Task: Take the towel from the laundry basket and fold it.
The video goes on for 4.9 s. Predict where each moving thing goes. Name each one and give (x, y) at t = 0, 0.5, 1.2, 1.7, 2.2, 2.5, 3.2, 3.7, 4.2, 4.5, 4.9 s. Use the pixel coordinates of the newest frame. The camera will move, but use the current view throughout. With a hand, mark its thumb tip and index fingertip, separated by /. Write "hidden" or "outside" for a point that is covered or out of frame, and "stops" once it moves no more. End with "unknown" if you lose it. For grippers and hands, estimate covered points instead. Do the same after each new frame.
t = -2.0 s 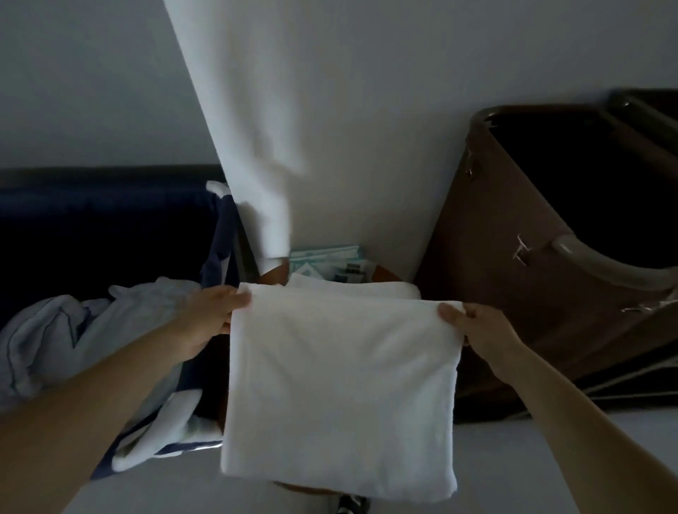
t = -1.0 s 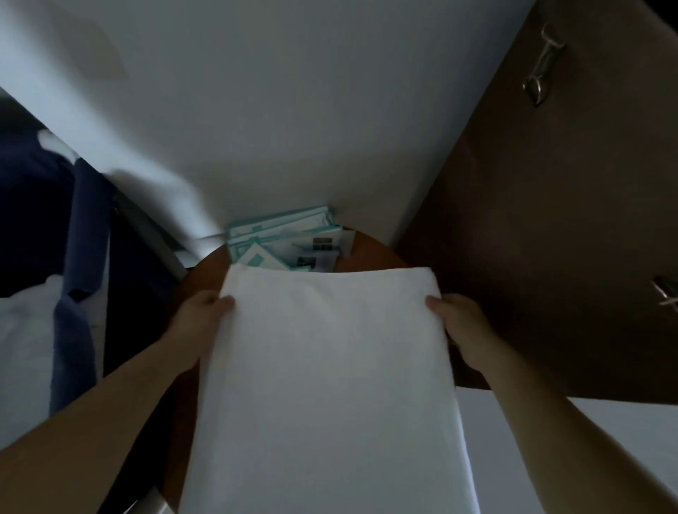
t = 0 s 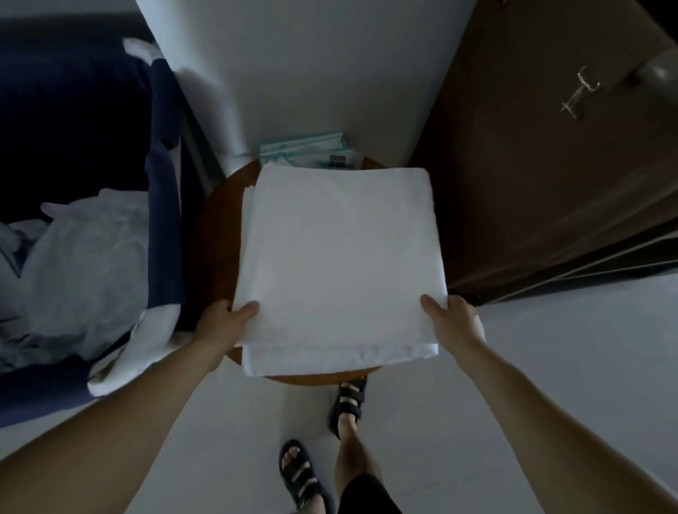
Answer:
white towel: (341, 258) (340, 258) (342, 253) (333, 265) (334, 264) (319, 255) stops
white towel: hidden hidden hidden hidden hidden hidden hidden (145, 269) (145, 269) (145, 264) (89, 235)
left hand: (257, 302)/(246, 311) (259, 314)/(245, 318) (272, 253)/(264, 238) (256, 290)/(246, 288) (250, 300)/(238, 311) (275, 304)/(245, 277) (277, 237)/(257, 195) (1, 219)/outside (57, 252)/(59, 243) (78, 253)/(82, 243) (52, 261)/(45, 206)
right hand: (425, 297)/(435, 306) (420, 300)/(430, 310) (412, 256)/(417, 236) (402, 279)/(424, 268) (419, 287)/(435, 297) (413, 294)/(440, 272) (313, 241)/(328, 201) (54, 220)/(49, 164) (130, 276)/(158, 240) (158, 273)/(163, 263) (82, 246)/(73, 240)

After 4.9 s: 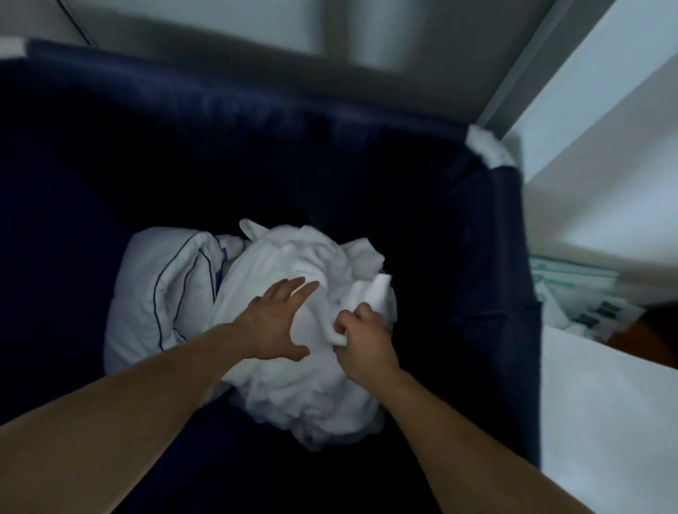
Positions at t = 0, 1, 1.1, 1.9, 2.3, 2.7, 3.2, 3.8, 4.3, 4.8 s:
white towel: (328, 313) (328, 487) (339, 491) hidden hidden outside outside hidden hidden hidden

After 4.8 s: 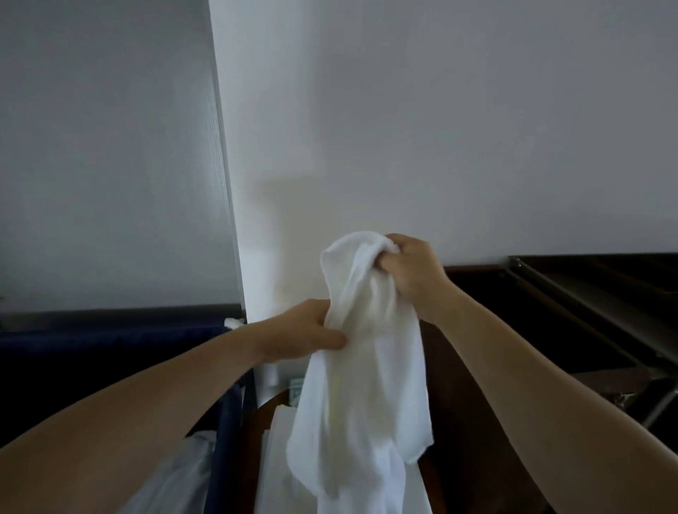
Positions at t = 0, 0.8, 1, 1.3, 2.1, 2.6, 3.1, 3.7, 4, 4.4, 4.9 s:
white towel: (362, 376) (332, 410) (347, 404) (350, 410) (359, 398) (355, 400) (352, 399) (366, 365) (365, 300) (351, 322) (363, 337)
left hand: (345, 342)/(357, 330) (334, 314)/(333, 303) (306, 317)/(295, 317) (317, 293)/(316, 298) (325, 272)/(344, 297) (343, 297)/(354, 307) (341, 291)/(345, 299) (343, 217)/(338, 238) (338, 82)/(335, 116) (341, 122)/(340, 148) (279, 156)/(278, 176)
right hand: (373, 259)/(366, 259) (357, 332)/(364, 333) (397, 283)/(391, 284) (369, 319)/(368, 299) (348, 283)/(342, 261) (346, 300)/(339, 294) (354, 289)/(364, 289) (361, 270)/(365, 273) (383, 193)/(382, 223) (395, 273)/(381, 287) (425, 279)/(424, 287)

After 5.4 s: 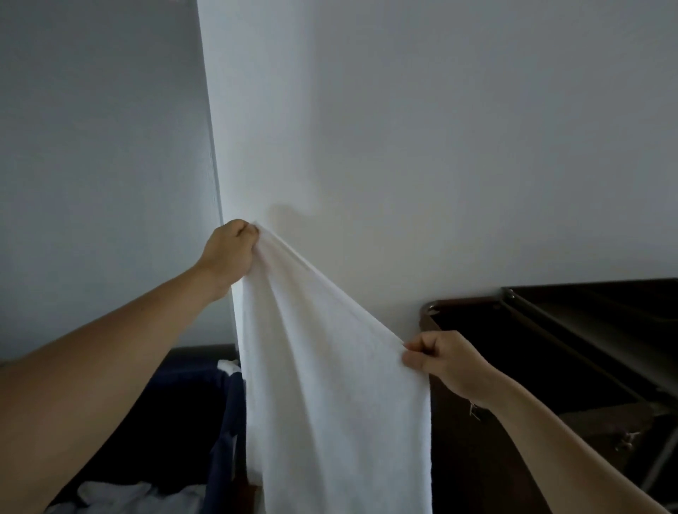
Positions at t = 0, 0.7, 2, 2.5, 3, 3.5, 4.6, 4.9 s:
white towel: (334, 397) (335, 405) (343, 385) (329, 395) (316, 404) (342, 401) (355, 423) (352, 432)
left hand: (249, 225)/(251, 247) (232, 225)/(237, 242) (305, 238)/(294, 261) (286, 253)/(284, 270) (264, 269)/(262, 285) (271, 270)/(266, 289) (357, 298)/(355, 301) (370, 310)/(364, 309)
right hand: (398, 356)/(399, 361) (414, 370)/(413, 363) (396, 320)/(400, 316) (406, 369)/(408, 364) (418, 388)/(414, 383) (452, 325)/(452, 329) (385, 318)/(379, 323) (383, 324)/(371, 328)

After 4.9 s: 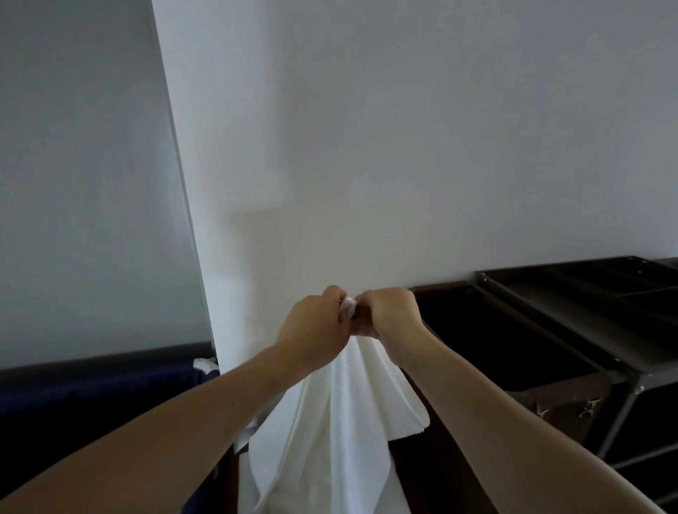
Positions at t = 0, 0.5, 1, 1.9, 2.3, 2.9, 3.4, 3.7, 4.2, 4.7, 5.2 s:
white towel: (334, 424) (325, 407) (306, 389) (281, 309) (300, 303) (318, 337) (317, 349) (318, 343) (323, 336) (329, 283) outside
left hand: (348, 301)/(342, 299) (310, 280)/(308, 270) (273, 243)/(272, 231) (159, 149)/(157, 136) (136, 143)/(135, 131) (186, 174)/(189, 162) (184, 184)/(187, 178) (188, 188)/(189, 181) (213, 184)/(210, 188) (193, 164)/(188, 156) (133, 459)/(133, 456)
right hand: (361, 314)/(349, 319) (379, 320)/(367, 315) (366, 408)/(366, 370) (394, 188)/(414, 194) (384, 142)/(392, 113) (425, 164)/(432, 157) (418, 174)/(430, 179) (431, 168)/(439, 175) (413, 175)/(416, 182) (433, 152)/(440, 156) (476, 405)/(476, 405)

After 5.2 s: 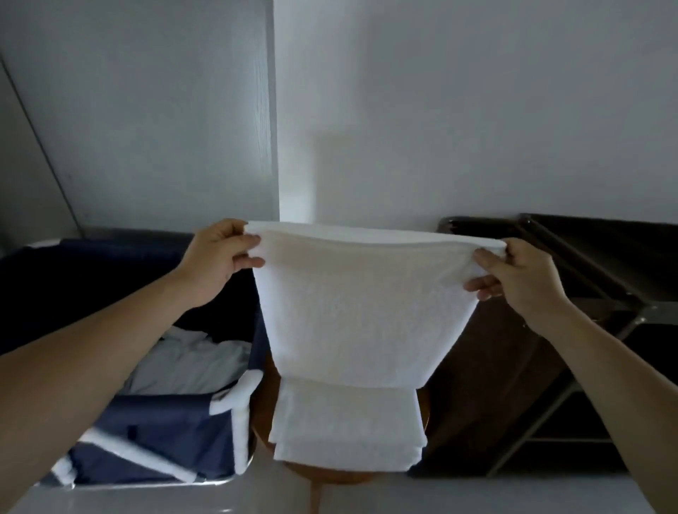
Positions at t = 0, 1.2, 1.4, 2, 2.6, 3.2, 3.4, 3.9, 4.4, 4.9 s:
white towel: (358, 334) (349, 392) (351, 379) (350, 376) (350, 378) (350, 376) (350, 373) (351, 374) (353, 367) (352, 362)
left hand: (256, 242)/(258, 238) (307, 332)/(304, 334) (306, 324)/(307, 329) (313, 328)/(297, 327) (302, 390)/(282, 373) (300, 405)/(284, 413) (304, 390)/(295, 405) (310, 357)/(302, 355) (306, 354)/(295, 355) (299, 378)/(286, 383)
right hand: (476, 252)/(477, 256) (398, 344)/(401, 348) (400, 342)/(401, 345) (397, 340)/(410, 340) (398, 396)/(417, 395) (402, 414)/(424, 425) (396, 401)/(404, 414) (391, 367)/(396, 362) (391, 357)/(397, 360) (391, 378)/(400, 383)

